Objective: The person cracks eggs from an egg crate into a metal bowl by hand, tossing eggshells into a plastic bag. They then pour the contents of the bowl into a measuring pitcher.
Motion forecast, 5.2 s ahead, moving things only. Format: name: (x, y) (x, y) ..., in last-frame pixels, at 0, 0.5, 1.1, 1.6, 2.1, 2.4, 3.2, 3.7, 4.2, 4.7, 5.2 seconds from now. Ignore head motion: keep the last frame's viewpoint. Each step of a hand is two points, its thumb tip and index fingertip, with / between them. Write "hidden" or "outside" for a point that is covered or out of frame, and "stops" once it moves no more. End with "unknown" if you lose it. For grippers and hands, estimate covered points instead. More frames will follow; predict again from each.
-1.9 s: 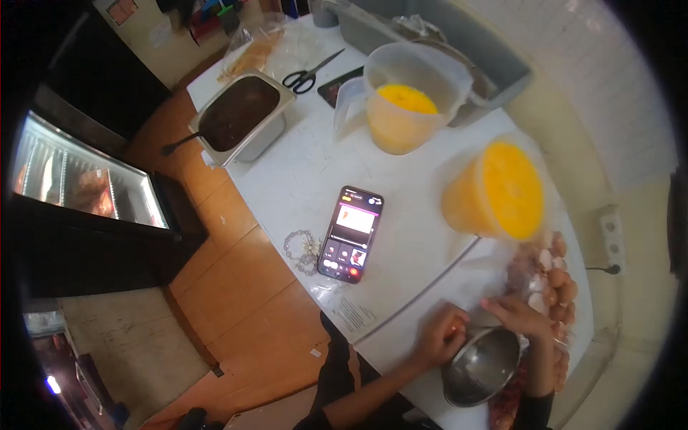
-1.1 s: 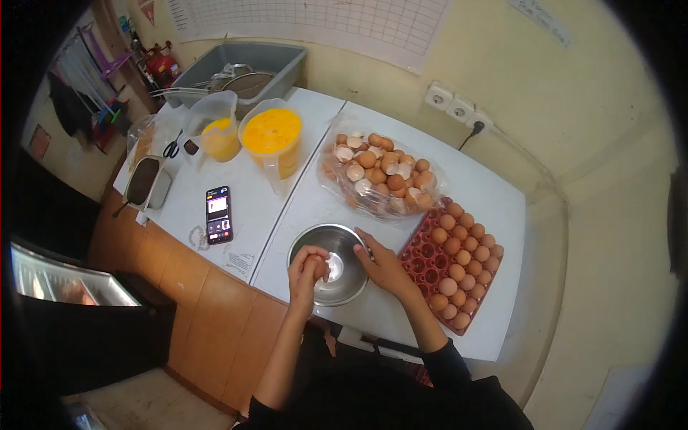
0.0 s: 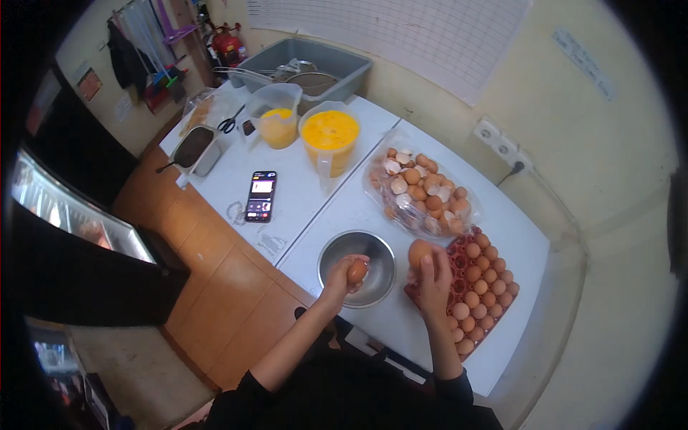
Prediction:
dark brown egg: (357, 271) (352, 272) (342, 267) (337, 264) (347, 268) (346, 263) (344, 266) (354, 271) (354, 272) (340, 268) (343, 266)
brown egg: (420, 255) (368, 267) (363, 265) (355, 263) (367, 264) (398, 236) hidden hidden hidden hidden hidden
brown egg: (473, 250) (473, 250) (473, 250) (473, 250) (473, 250) (473, 250) (474, 248) (440, 255) (374, 268) (363, 270) (363, 270)
left hand: (350, 257)/(365, 259) (348, 258)/(362, 259) (364, 272)/(362, 259) (353, 274)/(354, 254) (362, 274)/(363, 253) (364, 268)/(364, 246) (354, 267)/(357, 255) (350, 254)/(365, 260) (350, 258)/(365, 258) (363, 275)/(359, 261) (360, 276)/(358, 263)
right hand: (419, 255)/(409, 254) (371, 269)/(375, 255) (373, 264)/(371, 262) (376, 276)/(368, 253) (359, 270)/(364, 252) (387, 240)/(396, 226) (476, 254)/(483, 245) (444, 249)/(442, 245) (372, 274)/(383, 255) (366, 272)/(370, 266) (364, 277)/(369, 265)

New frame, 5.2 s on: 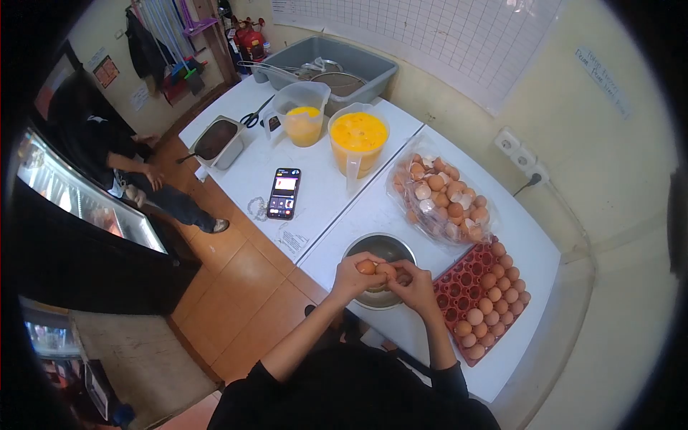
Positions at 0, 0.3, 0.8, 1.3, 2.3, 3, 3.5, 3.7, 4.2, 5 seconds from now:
brown egg: (498, 248) (498, 248) (498, 248) (498, 248) (498, 248) (498, 248) (498, 248) (498, 248) (505, 242) (401, 273)
left hand: (383, 278)/(381, 265) (386, 276)/(383, 262) (373, 271)/(382, 257) (390, 268)/(397, 254) (382, 268)/(382, 260) (376, 270)/(376, 260) (377, 275)/(376, 268) (374, 274)/(373, 268) (380, 265)/(380, 262) (379, 260)/(390, 262)
right hand: (387, 280)/(392, 267) (389, 279)/(391, 261) (401, 283)/(394, 264) (394, 264)/(393, 247) (430, 249)/(429, 245) (434, 222)/(439, 223) (471, 208)/(474, 197) (511, 230)/(519, 220) (511, 237)/(507, 239) (406, 273)/(410, 265)

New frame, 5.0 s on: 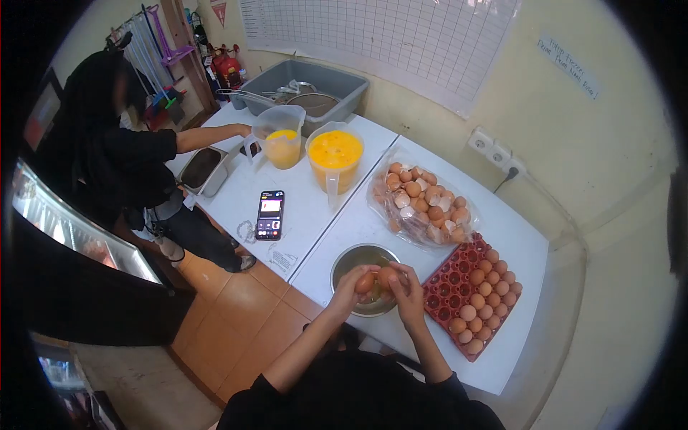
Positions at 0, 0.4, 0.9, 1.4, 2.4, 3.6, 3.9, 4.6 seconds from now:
brown egg: (387, 277) (377, 280) (373, 280) (375, 278) (388, 267) hidden hidden hidden
left hand: (365, 268)/(376, 269) (373, 284)/(372, 272) (370, 286)/(367, 273) (366, 285)/(364, 272) (384, 274)/(383, 255) (365, 277)/(364, 271) (365, 279)/(366, 273) (370, 275)/(372, 275)
right hand: (391, 277)/(395, 269) (381, 281)/(379, 276) (373, 286)/(375, 275) (378, 285)/(377, 266) (395, 265)/(385, 259) (399, 249)/(398, 245) (390, 257)/(388, 246) (461, 234)/(464, 222)

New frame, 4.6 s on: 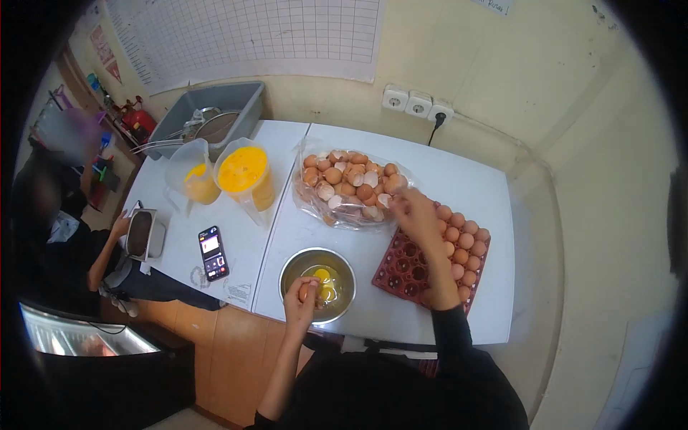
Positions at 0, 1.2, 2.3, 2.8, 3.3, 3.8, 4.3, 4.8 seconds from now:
dark brown egg: (306, 291) (319, 288) (306, 287) (306, 285) (293, 285) (298, 278) (304, 285) (318, 284)
brown egg: (444, 213) (349, 267) (336, 277) (331, 276) (337, 261) (342, 233) (350, 177) hidden
brown egg: (441, 226) (441, 226) (441, 226) (441, 226) (441, 226) (441, 226) (441, 226) (422, 232)
left hand: (314, 282)/(318, 281) (307, 274)/(324, 272) (324, 286)/(317, 278) (321, 287)/(314, 277) (304, 279)/(301, 267) (316, 274)/(308, 262) (298, 272)/(305, 271) (310, 273)/(313, 268)
right hand: (394, 207)/(394, 193) (335, 283)/(349, 255) (330, 287)/(331, 279) (328, 288)/(323, 270) (338, 273)/(323, 251) (332, 237)/(334, 225) (346, 185)/(349, 169) (438, 239)/(442, 209)

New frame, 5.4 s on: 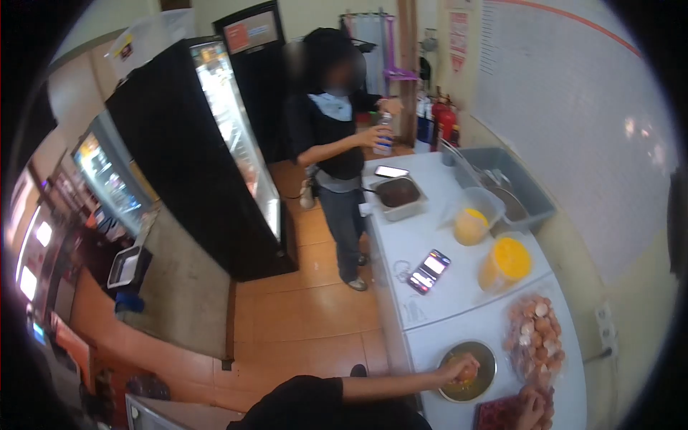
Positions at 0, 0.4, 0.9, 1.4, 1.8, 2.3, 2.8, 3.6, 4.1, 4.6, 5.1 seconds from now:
dark brown egg: (467, 371) hidden hidden hidden (548, 324) (542, 327) (535, 329) (478, 358) (478, 368) (477, 370) (469, 369)
brown egg: (528, 397) (520, 393) (510, 389) (499, 384) (500, 385) (495, 384) (509, 379) (496, 370) (504, 376) (522, 394) (489, 376)
left hand: (472, 360)/(477, 364) (478, 361)/(482, 366) (483, 359)/(487, 364) (553, 318)/(550, 307) (549, 331)/(548, 330) (544, 337)/(546, 333) (547, 320)/(547, 330) (485, 343)/(489, 357) (485, 353)/(487, 365) (485, 356)/(489, 368) (482, 357)/(482, 361)
right hand: (526, 397)/(538, 387) (496, 376)/(488, 374) (500, 378)/(493, 375) (505, 384)/(502, 379) (506, 385)/(502, 380) (501, 383)/(498, 379) (513, 380)/(513, 372) (495, 372)/(500, 364) (495, 380)/(517, 372) (509, 393)/(536, 390) (499, 375)/(498, 371)

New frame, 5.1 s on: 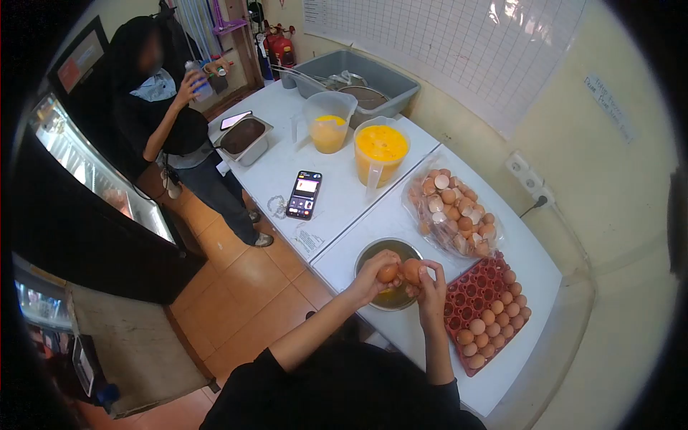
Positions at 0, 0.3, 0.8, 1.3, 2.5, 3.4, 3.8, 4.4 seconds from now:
dark brown egg: (387, 273) (386, 265) (388, 263) hidden (419, 230) hidden hidden hidden
brown egg: (414, 271) (408, 269) (420, 277) hidden (451, 232) (491, 248) hidden hidden
left hand: (393, 255)/(397, 259) (407, 274)/(397, 261) (403, 279)/(392, 264) (401, 275)/(388, 260) (431, 242)/(428, 225) (456, 200)/(452, 195) stops
right hand: (424, 266)/(421, 261) (421, 263)/(417, 267) (409, 279)/(409, 268) (396, 275)/(396, 262) (449, 233)/(450, 228) (495, 253)/(505, 242) (532, 281)/(531, 278) (513, 280)/(519, 272)

